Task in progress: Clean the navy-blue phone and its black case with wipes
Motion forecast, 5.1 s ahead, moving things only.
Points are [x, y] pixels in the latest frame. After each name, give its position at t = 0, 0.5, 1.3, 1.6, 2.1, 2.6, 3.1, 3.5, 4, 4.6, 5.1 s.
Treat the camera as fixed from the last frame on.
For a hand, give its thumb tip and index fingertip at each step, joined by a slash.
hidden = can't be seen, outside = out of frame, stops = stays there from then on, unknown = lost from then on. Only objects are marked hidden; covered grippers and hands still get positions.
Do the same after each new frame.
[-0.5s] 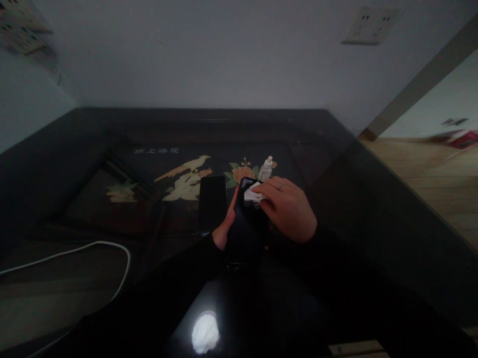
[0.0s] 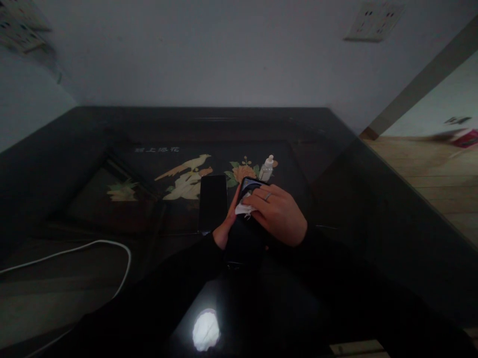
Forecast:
white wipe: [244, 207] [259, 190] [257, 193] [251, 210] [250, 214] [248, 211] [259, 211] [260, 193] [258, 201] [257, 199] [248, 202]
right hand: [250, 202]/[246, 202] [259, 199]/[253, 198] [261, 197]/[256, 197] [256, 208]/[250, 208] [255, 210]/[250, 209] [252, 209]/[248, 210] [266, 211]/[262, 210] [266, 193]/[264, 196] [265, 201]/[262, 204] [261, 200]/[258, 201] [254, 195]/[248, 197]

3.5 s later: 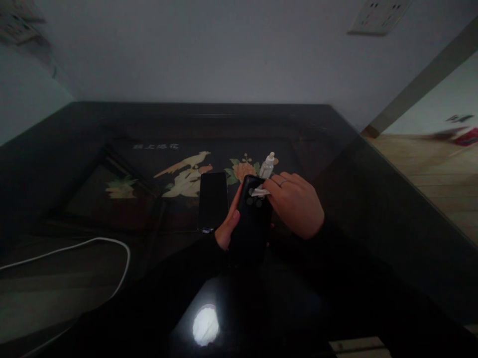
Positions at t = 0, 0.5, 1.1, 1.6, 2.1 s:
white wipe: [261, 191] [259, 199] [258, 197] [248, 200] [258, 199]
right hand: [268, 190]/[265, 194] [266, 199]/[263, 202] [262, 198]/[259, 199] [255, 193]/[249, 194] [268, 197]/[264, 201]

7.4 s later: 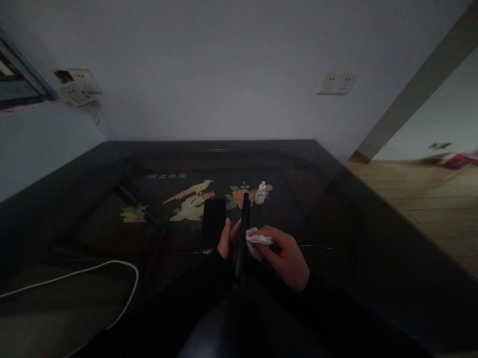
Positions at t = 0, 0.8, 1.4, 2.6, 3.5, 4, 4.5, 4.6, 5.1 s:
black phone case: [242, 237] [238, 242] [242, 244] [236, 237] [244, 242] [242, 245] [243, 247] [241, 245] [239, 242]
white wipe: [257, 242] [272, 228] [232, 274] [237, 268] [228, 254] [225, 279] [231, 244] [233, 252] [247, 230]
left hand: [232, 218]/[251, 217] [222, 217]/[248, 216] [229, 219]/[251, 222] [218, 219]/[248, 219] [230, 222]/[251, 219] [226, 221]/[254, 226] [226, 221]/[249, 218] [223, 221]/[249, 219] [220, 217]/[244, 212]
right hand: [255, 243]/[248, 241] [272, 224]/[269, 225] [234, 263]/[235, 267] [237, 263]/[238, 266] [227, 260]/[226, 261] [227, 269]/[228, 272] [231, 244]/[232, 246] [233, 247]/[233, 249] [250, 229]/[248, 235]

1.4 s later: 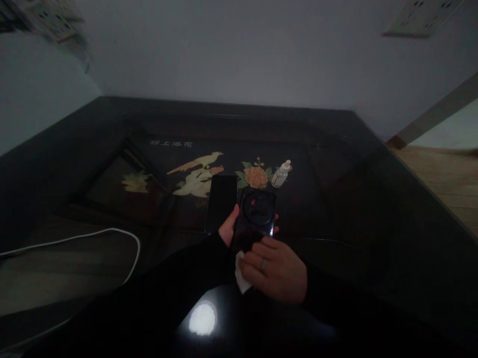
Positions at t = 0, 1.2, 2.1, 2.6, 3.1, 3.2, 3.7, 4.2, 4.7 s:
black phone case: [255, 234] [247, 223] [257, 231] [254, 233] [255, 235] [252, 233] [250, 228] [256, 238] [263, 249]
white wipe: [242, 271] [248, 265] [239, 247] [233, 276] [243, 235] [245, 245] [264, 220] [283, 200] [277, 204]
left hand: [241, 202]/[267, 209] [228, 200]/[264, 204] [241, 206]/[267, 205] [237, 204]/[270, 213] [237, 204]/[265, 203] [233, 203]/[265, 204] [230, 198]/[258, 194] [240, 207]/[260, 202] [251, 215]/[279, 220]
right hand: [246, 259]/[246, 262] [249, 260]/[249, 262] [237, 256]/[235, 255] [236, 266]/[237, 267] [244, 236]/[243, 238] [245, 240]/[244, 241] [269, 221]/[264, 225] [281, 200]/[276, 202] [282, 204]/[274, 209]

